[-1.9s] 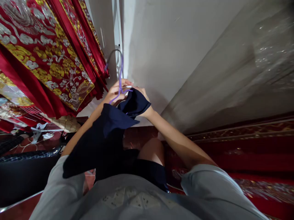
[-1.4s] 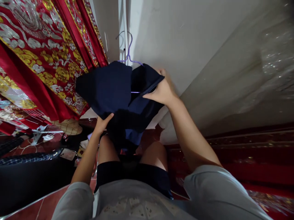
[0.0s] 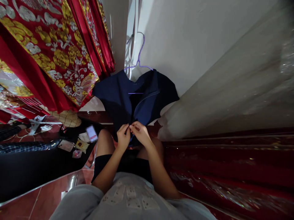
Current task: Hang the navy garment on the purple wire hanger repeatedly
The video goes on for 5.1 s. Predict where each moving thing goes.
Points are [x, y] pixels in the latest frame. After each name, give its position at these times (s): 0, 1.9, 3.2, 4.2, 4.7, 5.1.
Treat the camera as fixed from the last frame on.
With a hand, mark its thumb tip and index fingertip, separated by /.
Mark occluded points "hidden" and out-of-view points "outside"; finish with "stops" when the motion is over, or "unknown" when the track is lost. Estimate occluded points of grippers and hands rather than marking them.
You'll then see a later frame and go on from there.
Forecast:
navy garment: [134, 103] [129, 97] [124, 116] [123, 113] [139, 104] [134, 105]
left hand: [129, 127]/[132, 125] [96, 89]/[98, 93] [100, 108]/[97, 112] [117, 79]/[121, 78] [113, 73]/[112, 77] [108, 73]/[106, 72]
right hand: [130, 126]/[131, 128] [133, 107]/[134, 109] [143, 93]/[142, 92] [146, 100]/[145, 100] [178, 79]/[170, 83] unknown

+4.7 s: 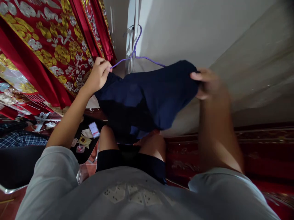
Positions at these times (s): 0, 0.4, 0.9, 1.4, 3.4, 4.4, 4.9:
navy garment: [140, 99] [135, 100] [143, 90] [114, 114] [136, 97] [136, 94] [130, 93]
purple wire hanger: [134, 59] [136, 61] [157, 41] [114, 96] [130, 60] stops
left hand: [113, 68]/[113, 72] [108, 68]/[106, 67] [124, 65]/[124, 58] [119, 100]/[118, 106] [131, 115]/[130, 112] [130, 120]/[132, 120] [136, 118]/[138, 117]

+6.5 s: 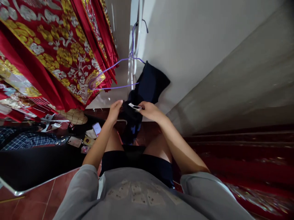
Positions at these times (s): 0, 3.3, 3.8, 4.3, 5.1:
navy garment: [140, 98] [130, 108] [133, 103] [129, 99] [138, 93]
purple wire hanger: [132, 61] [158, 68] [141, 56] [144, 58] [144, 58]
left hand: [122, 101]/[125, 105] [109, 86]/[120, 85] [114, 108]/[113, 107] [112, 119]/[105, 115] [134, 124]/[137, 120]
right hand: [137, 109]/[136, 109] [150, 93]/[164, 70] [152, 89]/[163, 63] [134, 121]/[135, 127] [137, 122]/[137, 123]

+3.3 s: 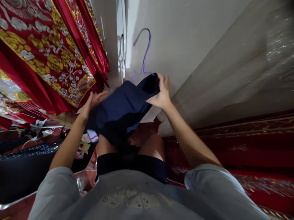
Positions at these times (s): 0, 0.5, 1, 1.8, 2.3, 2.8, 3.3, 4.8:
navy garment: [122, 110] [125, 105] [121, 102] [129, 96] [128, 97] [130, 104] [122, 98] [134, 97]
purple wire hanger: [143, 73] [127, 63] [130, 64] stops
left hand: [101, 89]/[112, 89] [107, 111]/[106, 109] [106, 122]/[99, 118] [127, 125]/[130, 121] [129, 126]/[132, 123] [132, 82]/[132, 80] [79, 85]/[85, 91] [117, 83]/[109, 72]
right hand: [140, 95]/[151, 75] [140, 91]/[148, 69] [127, 122]/[129, 128] [130, 123]/[130, 124] [137, 81]/[137, 87] [132, 74]/[136, 82] [132, 101]/[134, 104] [131, 114]/[132, 117]

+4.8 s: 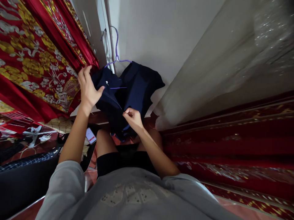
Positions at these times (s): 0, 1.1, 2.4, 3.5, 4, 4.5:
navy garment: [125, 97] [122, 95] [117, 116] [117, 110] [132, 99] [128, 98]
right hand: [124, 114]/[126, 117] [121, 112]/[121, 114] [125, 87]/[128, 90] [140, 86]/[141, 82] unknown

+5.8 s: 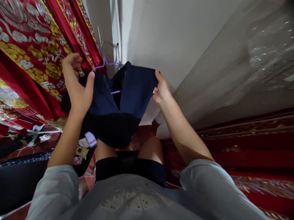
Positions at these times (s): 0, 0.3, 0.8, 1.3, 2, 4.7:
navy garment: [117, 105] [123, 97] [129, 98] [127, 97] [126, 106] [125, 121]
purple wire hanger: [105, 65] [119, 56] [119, 71] stops
left hand: [99, 75]/[88, 63] [120, 110]/[121, 97] [126, 121]/[120, 114] [126, 123]/[126, 123] [124, 90]/[125, 86] [120, 124]/[118, 124]
right hand: [157, 65]/[153, 75] [169, 69]/[163, 79] [139, 107]/[141, 106] [128, 119]/[129, 123] [125, 82]/[130, 88] [124, 98]/[123, 99]

